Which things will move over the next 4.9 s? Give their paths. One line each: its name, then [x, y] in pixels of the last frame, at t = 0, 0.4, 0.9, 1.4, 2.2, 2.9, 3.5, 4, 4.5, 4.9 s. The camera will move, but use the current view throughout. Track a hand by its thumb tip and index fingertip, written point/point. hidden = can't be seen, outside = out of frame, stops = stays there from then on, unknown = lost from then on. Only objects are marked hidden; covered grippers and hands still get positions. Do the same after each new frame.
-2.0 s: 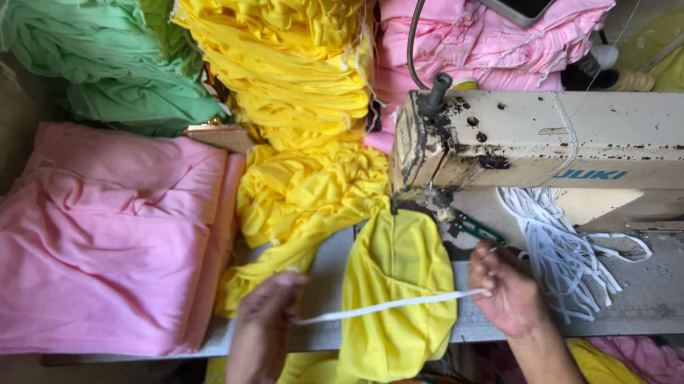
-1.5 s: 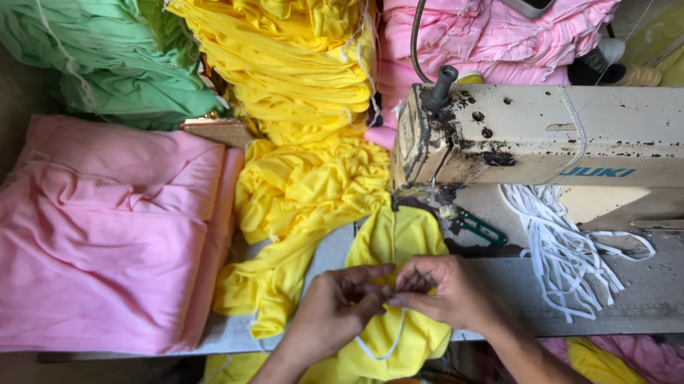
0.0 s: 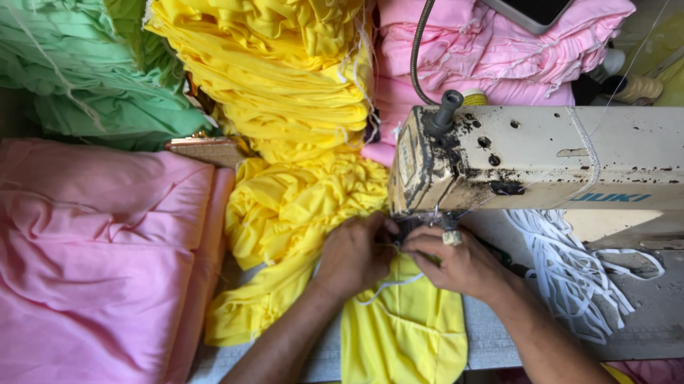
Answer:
yellow fabric piece: [404, 320] [401, 312] [402, 308] [419, 321] [371, 312] [365, 303] stops
white elastic strip: [387, 285] [387, 264] [389, 259] [423, 254] [407, 253] [402, 256] [376, 247] stops
bunch of crumpled yellow fabric pieces: [294, 219] [294, 219] [294, 219] [294, 219] [294, 219] [294, 219] [300, 213] [405, 372] outside outside
green thread snips: [482, 249] [482, 249] [482, 249] [482, 249] [472, 248] [490, 249] [504, 249] stops
left hand: [391, 253]/[395, 235] [368, 247]/[386, 240] [380, 239]/[385, 239] [431, 261]/[408, 220] [401, 261]/[400, 245] [394, 253]/[409, 245] [343, 228]/[321, 176] outside/[373, 373] outside outside/[389, 382]
right hand: [411, 253]/[400, 251] [423, 245]/[405, 245] [422, 245]/[406, 243] [638, 236]/[646, 231] [467, 253]/[464, 233] [425, 243]/[430, 235] [474, 311]/[487, 256] outside unknown

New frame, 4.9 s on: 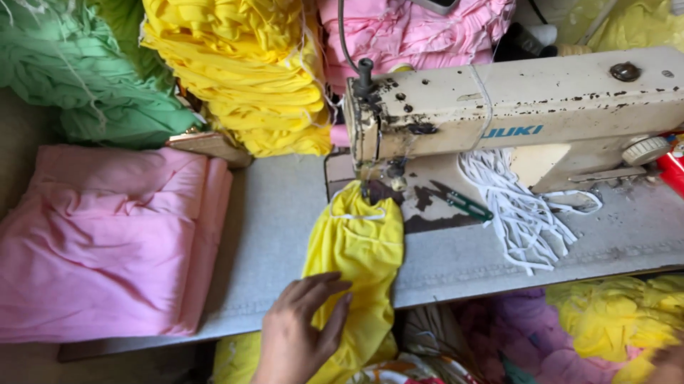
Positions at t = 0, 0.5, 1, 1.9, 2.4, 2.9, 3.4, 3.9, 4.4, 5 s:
yellow fabric piece: [355, 261] [348, 262] [320, 261] [313, 274] [294, 257] [286, 246] [314, 230] [302, 258] [315, 268] [297, 252]
white elastic strip: [357, 217] [357, 217] [357, 217] [381, 254] [340, 217] [361, 259] [340, 208] [375, 257] [380, 253] [367, 279]
left hand: [349, 299]/[350, 289] [352, 328]/[344, 298] [297, 236]/[320, 213] [378, 318]/[393, 297] [370, 269]/[350, 271] [350, 222]/[362, 207] [318, 213]/[322, 203] [348, 216]/[358, 201] [381, 315]/[395, 295] [358, 247]/[375, 231]
right hand: [639, 318]/[631, 318] [396, 245]/[387, 241] [343, 305]/[350, 298] [391, 288]/[391, 244] [377, 292]/[374, 289] [377, 261]/[367, 253] [364, 226]/[357, 212] [361, 302]/[367, 298] [391, 294]/[381, 267] [380, 283]/[370, 279]

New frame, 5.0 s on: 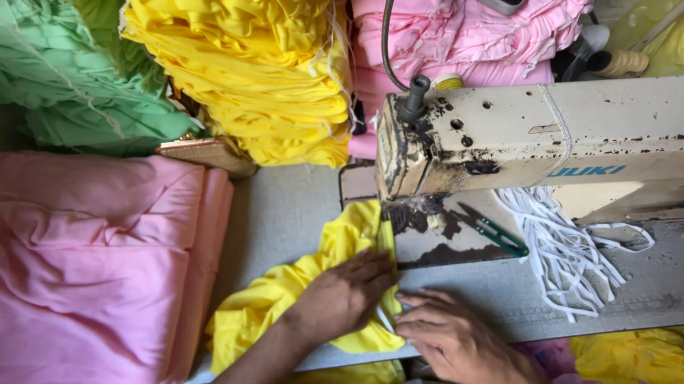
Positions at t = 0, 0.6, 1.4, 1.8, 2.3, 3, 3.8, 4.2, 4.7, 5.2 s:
yellow fabric piece: [305, 279] [328, 234] [328, 291] [325, 299] [303, 281] [316, 294] [300, 279] [318, 251] [304, 282] [305, 268]
white elastic strip: [384, 317] [367, 246] [403, 277] [397, 295] [390, 319] [386, 279] hidden hidden hidden hidden
left hand: [381, 292]/[401, 274] [352, 265]/[355, 248] [412, 367]/[427, 333] [402, 361]/[400, 351] [375, 281]/[394, 267] [379, 363]/[381, 365] [368, 279]/[399, 253] [351, 276]/[370, 280] [375, 297]/[396, 279] [372, 283]/[399, 265]
right hand: [405, 337]/[394, 332] [392, 255]/[381, 247] [432, 327]/[427, 321] [422, 346]/[407, 338] [406, 326]/[395, 322] [411, 336]/[397, 315] [409, 341]/[397, 335] [397, 270]/[382, 269] [416, 366]/[407, 361] [407, 329]/[398, 323]

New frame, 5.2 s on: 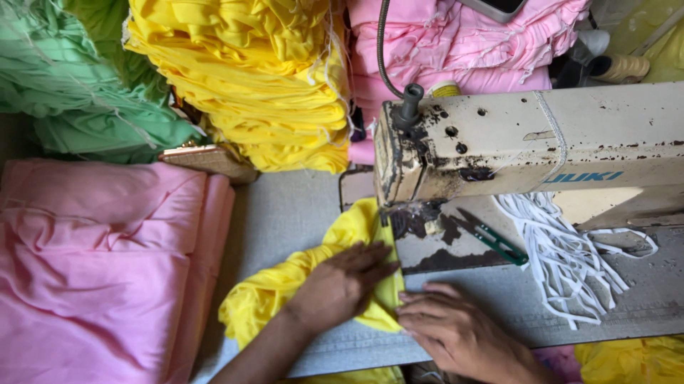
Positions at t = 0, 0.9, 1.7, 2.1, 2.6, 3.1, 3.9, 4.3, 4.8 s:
yellow fabric piece: [305, 269] [298, 207] stops
yellow fabric piece: hidden hidden hidden [379, 379] outside outside [392, 301] stops
white elastic strip: hidden hidden hidden hidden hidden hidden hidden [498, 195] [402, 336]
left hand: [370, 284]/[398, 265] [359, 380]/[375, 370] [382, 356]/[368, 362] [377, 362]/[362, 371] outside outside [361, 213]/[361, 204] [359, 239]/[367, 226] [348, 374]/[372, 351]
right hand: [406, 329]/[396, 323] [462, 194]/[480, 187] [471, 224]/[489, 224] outside/[397, 367] outside outside [456, 215]/[462, 209] [494, 209]/[496, 200] [447, 322]/[434, 313]

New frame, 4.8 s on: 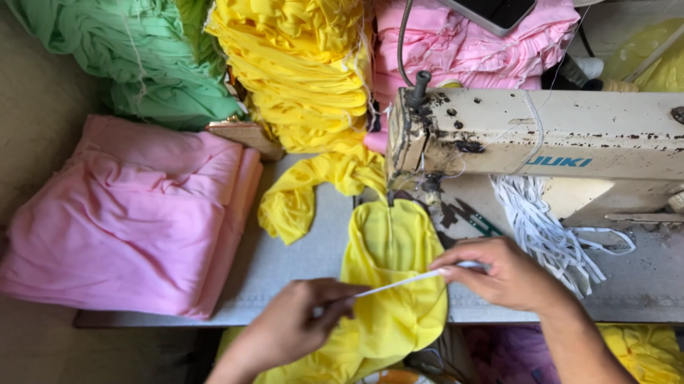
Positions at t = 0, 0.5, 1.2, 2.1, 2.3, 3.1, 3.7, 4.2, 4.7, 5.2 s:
green thread snips: [481, 222] [481, 222] [481, 222] [481, 222] [481, 222] [481, 222] [481, 222] [481, 222] [483, 224] [434, 210]
yellow fabric piece: [395, 277] [395, 277] [395, 277] [399, 286] [401, 289] [399, 282] [399, 281] [413, 280] [397, 277] [361, 269]
white elastic strip: [401, 282] [365, 251] [378, 319] [395, 268] [398, 282] [394, 250] [395, 244] [416, 214] [410, 213] [393, 216]
left hand: [353, 302]/[375, 289] [249, 266]/[248, 258] [386, 270]/[390, 249] [389, 211]/[388, 208] [391, 219]/[388, 217] [370, 219]/[387, 214] [381, 208]/[388, 210] [423, 227]/[404, 194] [408, 222]/[406, 196] [388, 217]/[396, 211]
right hand: [440, 276]/[429, 269] [472, 254]/[471, 241] [391, 281]/[393, 276] [398, 215]/[397, 213] [400, 228]/[399, 226] [414, 218]/[401, 222] [413, 210]/[399, 208] unknown

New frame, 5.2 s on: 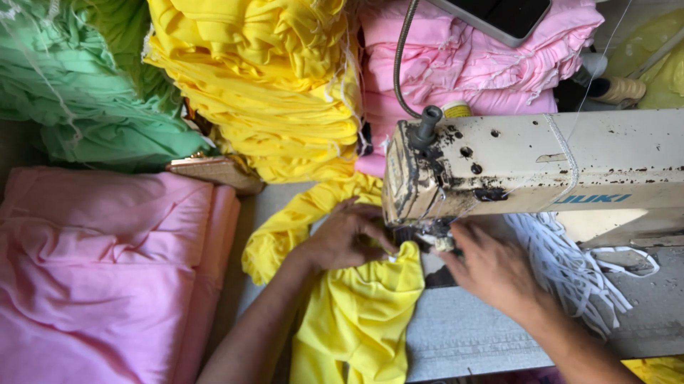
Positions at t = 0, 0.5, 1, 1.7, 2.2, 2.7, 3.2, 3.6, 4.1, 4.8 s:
green thread snips: [438, 242] [450, 237] [488, 241] stops
yellow fabric piece: [361, 315] [360, 315] [337, 303] [322, 312] [310, 305] [303, 296] [337, 280] [297, 307] [324, 320] [304, 303]
white elastic strip: [393, 257] [392, 255] [366, 263] [400, 302] [389, 287] [380, 272] [370, 258] [385, 280] [406, 309] hidden
left hand: [388, 261]/[397, 253] [385, 270]/[400, 247] [279, 347]/[285, 317] outside/[411, 372] [409, 349]/[384, 350] [384, 281]/[398, 267] [345, 268]/[348, 254] [409, 313]/[399, 289] outside/[426, 370] [383, 303]/[402, 289]
right hand: [444, 246]/[448, 233] [443, 247]/[450, 233] [398, 346]/[403, 342] [422, 356]/[415, 320] [420, 361]/[411, 360] [412, 333]/[399, 326] [397, 264]/[387, 255] [385, 377]/[392, 362] [423, 369]/[419, 321] [413, 350]/[401, 344]

